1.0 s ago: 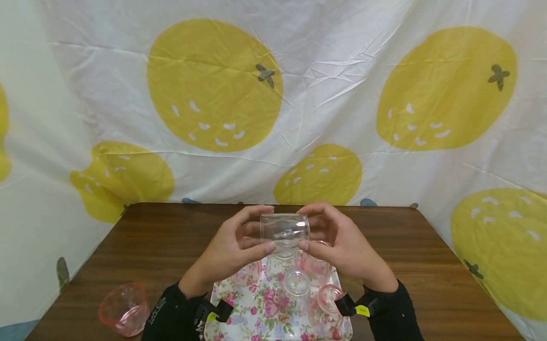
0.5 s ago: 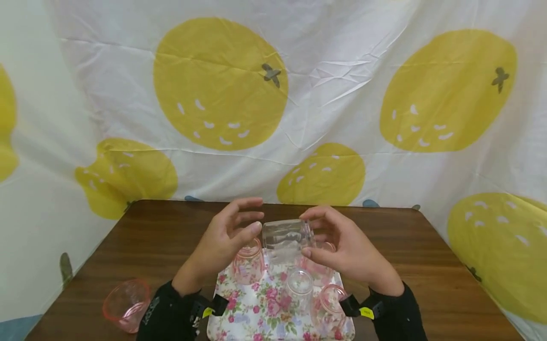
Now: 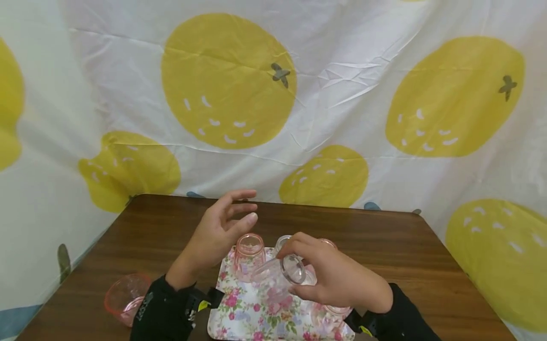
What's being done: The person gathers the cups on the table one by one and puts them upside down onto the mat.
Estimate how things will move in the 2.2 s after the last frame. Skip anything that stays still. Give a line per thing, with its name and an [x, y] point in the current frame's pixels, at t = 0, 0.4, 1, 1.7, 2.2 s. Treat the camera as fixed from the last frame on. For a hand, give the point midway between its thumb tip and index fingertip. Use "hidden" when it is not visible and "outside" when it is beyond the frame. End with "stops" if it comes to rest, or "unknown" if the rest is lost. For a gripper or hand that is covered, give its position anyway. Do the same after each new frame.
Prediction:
clear glass cup: [277, 272] [273, 298] [270, 314] stops
right hand: [278, 267] [270, 289] [265, 301] [262, 299] [263, 289]

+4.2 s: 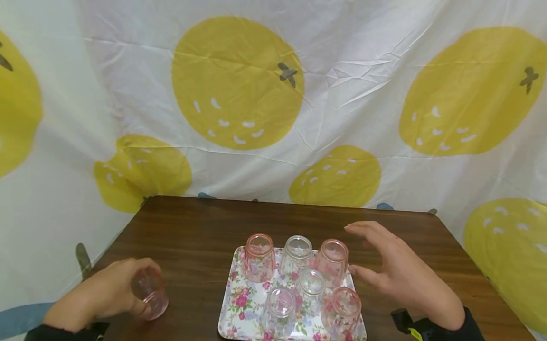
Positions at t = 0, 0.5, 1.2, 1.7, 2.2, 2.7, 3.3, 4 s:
pink translucent cup: [149, 293] [165, 268] [185, 242] [216, 234] [247, 231] [275, 236] [290, 246] [296, 251]
left hand: [158, 286] [172, 260] [179, 237] [205, 228] [235, 225] [259, 230] [272, 237] [277, 240]
right hand: [337, 243] [338, 243] [340, 239] [337, 233] [330, 232] [322, 233] [308, 238] [306, 242]

